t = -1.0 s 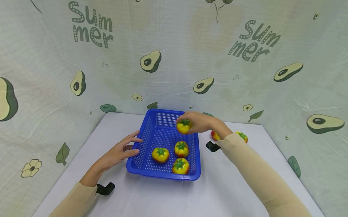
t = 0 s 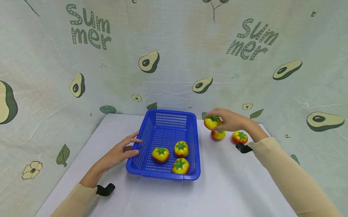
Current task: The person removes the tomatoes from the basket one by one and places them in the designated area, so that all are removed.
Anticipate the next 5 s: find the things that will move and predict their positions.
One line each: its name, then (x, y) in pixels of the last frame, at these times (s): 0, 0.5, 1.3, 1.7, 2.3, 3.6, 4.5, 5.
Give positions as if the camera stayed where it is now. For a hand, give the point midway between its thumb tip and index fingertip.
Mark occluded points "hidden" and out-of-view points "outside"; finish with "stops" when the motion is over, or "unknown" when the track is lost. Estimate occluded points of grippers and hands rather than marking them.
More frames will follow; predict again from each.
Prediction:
yellow-red toy tomato: (213, 122) (228, 124) (247, 128) (252, 129) (258, 131) (260, 138) stops
right hand: (211, 125) (227, 126) (247, 130) (252, 131) (258, 133) (261, 140) stops

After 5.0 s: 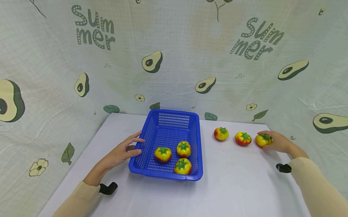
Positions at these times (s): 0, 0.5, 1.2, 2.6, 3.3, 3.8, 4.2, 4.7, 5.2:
right hand: (264, 142) (262, 137) (240, 126) (205, 128) (188, 132) (176, 138) (170, 142) (164, 146) (161, 151)

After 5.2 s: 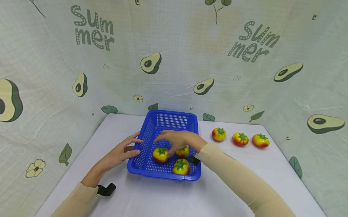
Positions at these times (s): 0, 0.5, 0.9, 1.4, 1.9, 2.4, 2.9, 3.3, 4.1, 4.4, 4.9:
yellow-red toy tomato: (161, 155) (161, 155) (160, 155) (160, 155) (160, 155) (160, 155) (161, 153) (163, 151) (170, 147) (176, 145) (185, 143)
right hand: (160, 152) (157, 155) (156, 158) (157, 159) (157, 160) (157, 160) (158, 158) (160, 156) (167, 152) (173, 149) (182, 147)

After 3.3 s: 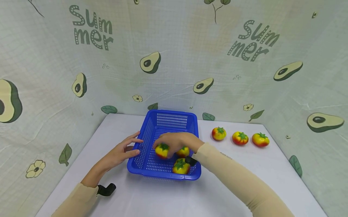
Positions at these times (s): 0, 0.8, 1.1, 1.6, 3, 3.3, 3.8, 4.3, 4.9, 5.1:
yellow-red toy tomato: (163, 151) (170, 147) (176, 144) (185, 143) (196, 139) (199, 139) (201, 139) (204, 140) (208, 141) (210, 142)
right hand: (160, 156) (167, 152) (173, 149) (182, 147) (194, 143) (197, 143) (199, 144) (202, 144) (207, 146) (209, 147)

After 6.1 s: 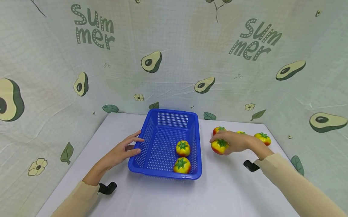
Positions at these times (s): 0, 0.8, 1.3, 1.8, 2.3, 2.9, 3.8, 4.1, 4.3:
yellow-red toy tomato: (220, 146) (223, 148) (224, 149) stops

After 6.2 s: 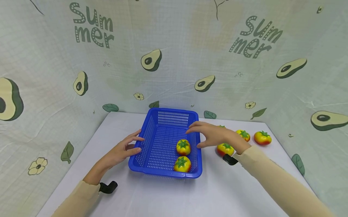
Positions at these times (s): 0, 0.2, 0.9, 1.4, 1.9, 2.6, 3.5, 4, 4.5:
right hand: (193, 142) (190, 143) (184, 147) (182, 149) (181, 151) (181, 152) (181, 154) (181, 152) (182, 147)

